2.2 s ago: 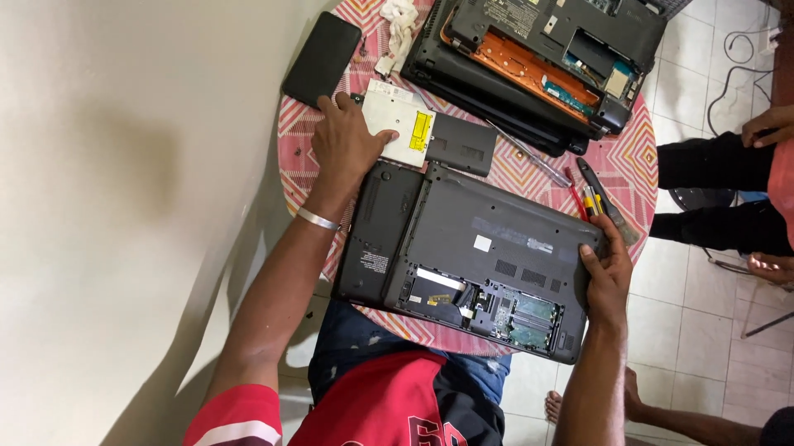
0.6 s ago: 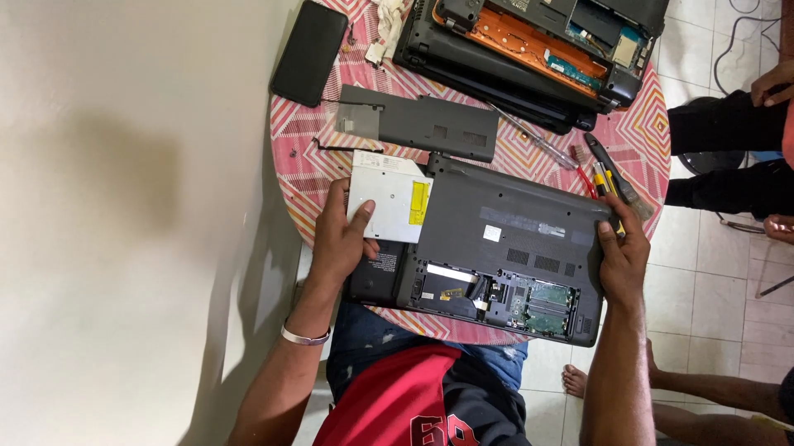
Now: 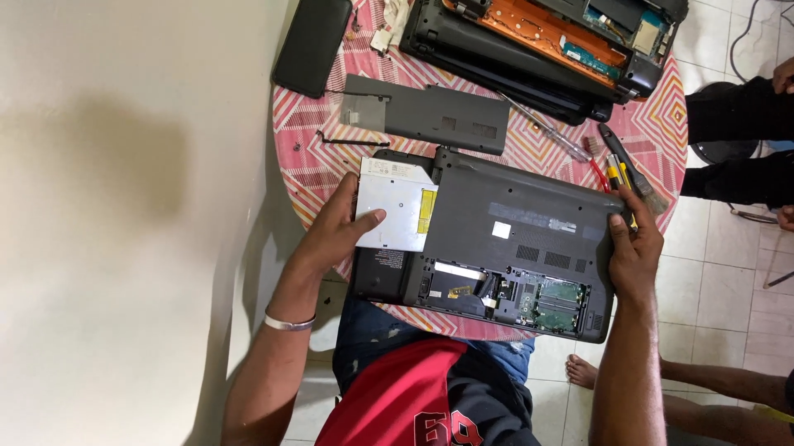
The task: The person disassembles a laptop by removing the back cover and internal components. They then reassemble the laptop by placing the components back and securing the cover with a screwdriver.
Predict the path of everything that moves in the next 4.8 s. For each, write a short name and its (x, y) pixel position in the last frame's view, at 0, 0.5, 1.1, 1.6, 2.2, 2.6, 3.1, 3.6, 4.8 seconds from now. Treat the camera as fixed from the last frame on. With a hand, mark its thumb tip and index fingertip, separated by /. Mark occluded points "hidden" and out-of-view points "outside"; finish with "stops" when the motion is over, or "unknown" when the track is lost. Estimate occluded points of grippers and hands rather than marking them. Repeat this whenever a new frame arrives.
silver optical drive with yellow label: (397, 206) (415, 202) hidden hidden hidden hidden hidden hidden hidden
dark gray laptop with white sticker: (516, 245) (516, 245) (525, 246) (523, 247) (518, 245) (514, 242) (517, 242) (516, 240) (532, 253)
left hand: (384, 211)/(380, 184) (409, 208)/(389, 168) (463, 246)/(434, 192) (437, 273)/(418, 218) (423, 242)/(421, 220) (422, 244)/(422, 209) (422, 244)/(414, 210) (403, 223)/(399, 203) (329, 123)/(320, 122)
right hand: (616, 213)/(622, 187) (618, 216)/(621, 187) (614, 223)/(624, 187) (611, 223)/(633, 189) (611, 222)/(627, 193) (606, 220)/(624, 190) (609, 224)/(625, 193) (614, 224)/(638, 197) (685, 263)/(645, 259)

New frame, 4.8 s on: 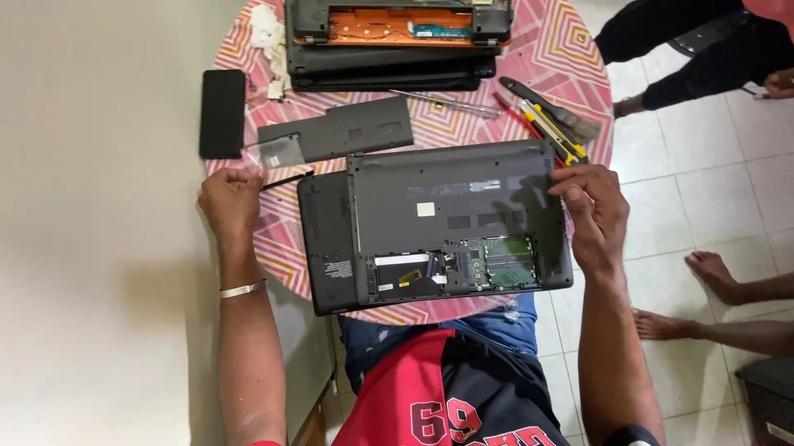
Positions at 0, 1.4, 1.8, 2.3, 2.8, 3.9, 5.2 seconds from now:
black drive bracket with clear plastic sheet: (277, 161) (402, 283) (413, 284) (410, 282) (410, 282) (406, 279) (417, 276)
left hand: (254, 174)/(246, 177) (381, 270)/(374, 281) (385, 277)/(380, 284) (386, 258)/(382, 260) (389, 255)/(383, 258) (390, 287)/(385, 289) (396, 252)/(393, 257)
right hand: (573, 183)/(552, 191) (428, 273)/(430, 264) (432, 261)/(436, 261) (428, 258)/(437, 259) (430, 255)/(439, 256) (424, 287)/(429, 296) (435, 251)/(437, 255)

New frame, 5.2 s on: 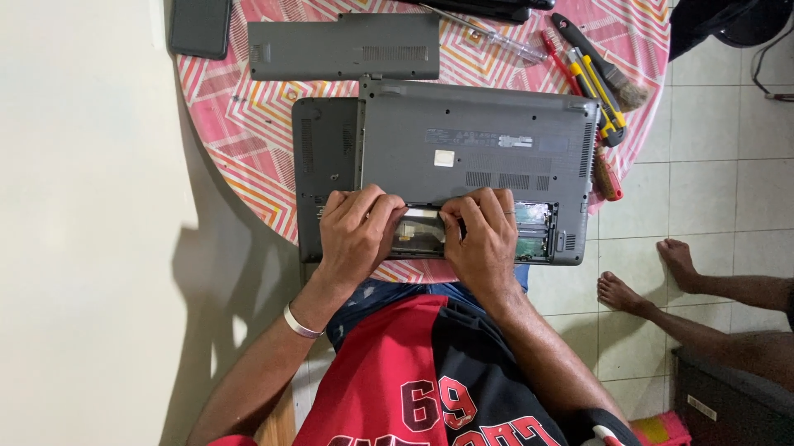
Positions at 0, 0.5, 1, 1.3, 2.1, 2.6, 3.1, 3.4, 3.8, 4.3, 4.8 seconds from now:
dark gray laptop cover panel: (344, 48) (344, 48) (344, 48) (344, 48) (344, 48) (344, 48) (338, 41) (273, 31) (493, 264) (492, 316) (518, 303)
left hand: (405, 204)/(400, 210) (412, 208)/(406, 214) (420, 221)/(411, 219) (413, 228)/(405, 228) (401, 247)/(393, 240) (293, 106)/(279, 60) (292, 93)/(283, 22) (217, 48)/(209, 23) (430, 255)/(451, 217) (479, 221)/(486, 228) (503, 227)/(510, 234)
right hand: (447, 210)/(449, 213) (446, 213)/(451, 215) (447, 242)/(443, 239) (445, 247)/(440, 239) (439, 253)/(441, 261) (474, 236)/(474, 220) (600, 184)/(599, 176) (613, 185)/(608, 174) (619, 250)/(604, 207) (591, 282)/(583, 268) (618, 269)/(606, 261)

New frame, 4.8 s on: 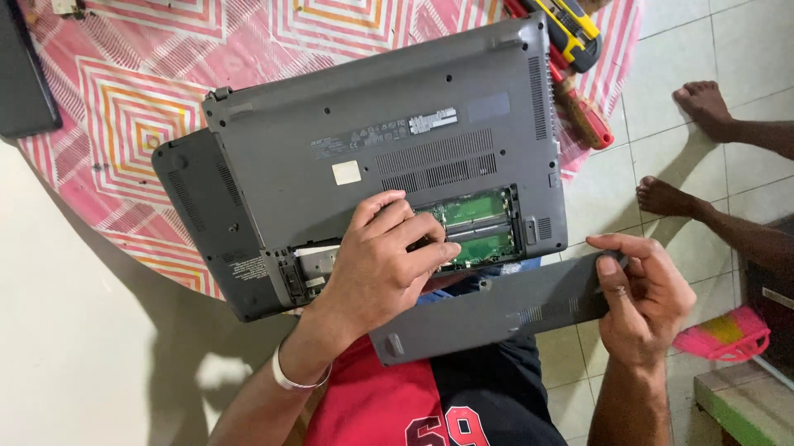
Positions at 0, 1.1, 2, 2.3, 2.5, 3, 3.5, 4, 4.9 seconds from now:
dark gray laptop with white sticker: (387, 164) (387, 164) (387, 164) (387, 164) (387, 164) (387, 164) (388, 173) (395, 160) (400, 174)
dark gray laptop cover panel: (494, 310) (384, 274) (328, 300) (314, 309) (277, 337) (306, 335) (408, 300) (391, 304) (365, 320)
left hand: (441, 240)/(451, 248) (333, 295)/(307, 256) (324, 303)/(289, 262) (320, 301)/(288, 260) (313, 310)/(277, 258) (316, 303)/(266, 244) (381, 284)/(289, 214) (359, 281)/(269, 209) (329, 292)/(255, 236)
right hand: (609, 255)/(596, 238) (514, 200)/(512, 181) (479, 209)/(466, 201) (459, 218)/(448, 202) (374, 280)/(367, 220) (443, 267)/(474, 191) (498, 264)/(549, 195) (502, 252)/(532, 211) (471, 240)/(544, 169)

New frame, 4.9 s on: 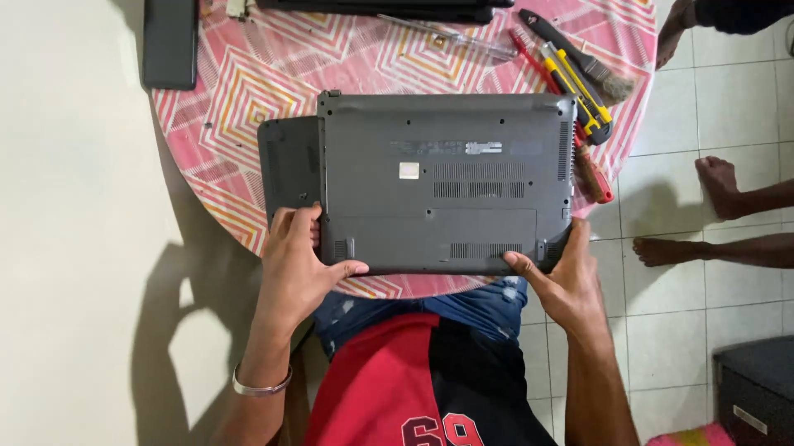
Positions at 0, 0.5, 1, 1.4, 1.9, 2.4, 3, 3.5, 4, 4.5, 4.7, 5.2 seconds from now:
dark gray laptop with white sticker: (447, 183) (445, 171) (447, 179) (445, 178) (462, 177) (443, 178) (440, 197) (488, 217) (479, 192) (418, 174) (413, 177) (397, 186)
dark gray laptop cover panel: (434, 242) (416, 252) (316, 248) stops
left hand: (363, 268)/(316, 206) (352, 257)/(315, 211) (329, 235)/(312, 212) (304, 216)/(299, 205) (234, 141)/(238, 148) (336, 190)/(313, 192) (322, 209)/(313, 224) (342, 221)/(349, 228) (303, 196)/(297, 197) (208, 107)/(219, 98) (229, 91)/(226, 87) (242, 133)/(249, 161)
right hand: (497, 242)/(560, 204) (520, 234)/(555, 229) (537, 222)/(562, 216) (530, 218)/(558, 199) (555, 213)/(568, 198) (542, 202)/(560, 194) (548, 216)/(555, 202) (590, 239)/(584, 225) (567, 213)/(567, 194) (524, 185)/(535, 205) (513, 184)/(528, 206) (515, 166)/(526, 202)

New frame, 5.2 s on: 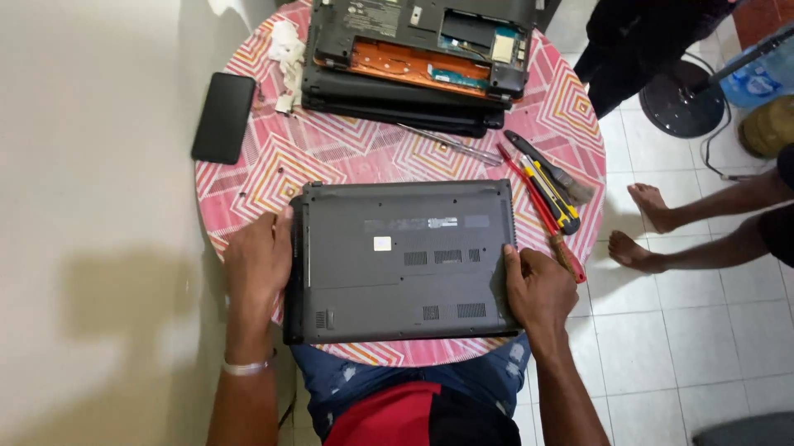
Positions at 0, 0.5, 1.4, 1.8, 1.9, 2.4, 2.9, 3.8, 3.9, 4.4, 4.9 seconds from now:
dark gray laptop with white sticker: (409, 260) (393, 257) (399, 250) (395, 245) stops
red screwdriver with brown handle: (561, 248) (558, 240) (556, 229) (556, 234) (562, 240) (570, 255) (454, 309) (518, 324) (540, 322) (572, 323) (614, 328)
left hand: (285, 209)/(282, 232) (292, 234)/(285, 232) (279, 248)/(282, 238) (233, 207)/(232, 197) (240, 196)/(240, 186) (235, 198)/(240, 195) (358, 267)/(355, 260) (446, 284)/(458, 283) (451, 281)/(465, 283) (487, 293)/(488, 296) (515, 295)/(537, 286)
right hand: (510, 248)/(519, 279) (514, 235)/(519, 245) (550, 235)/(561, 221) (556, 250)/(562, 233) (556, 250)/(566, 233) (575, 261)/(580, 246) (466, 319)/(466, 297) (519, 335)/(519, 314) (536, 336)/(536, 315) (565, 339)/(567, 325) (601, 343)/(605, 329)

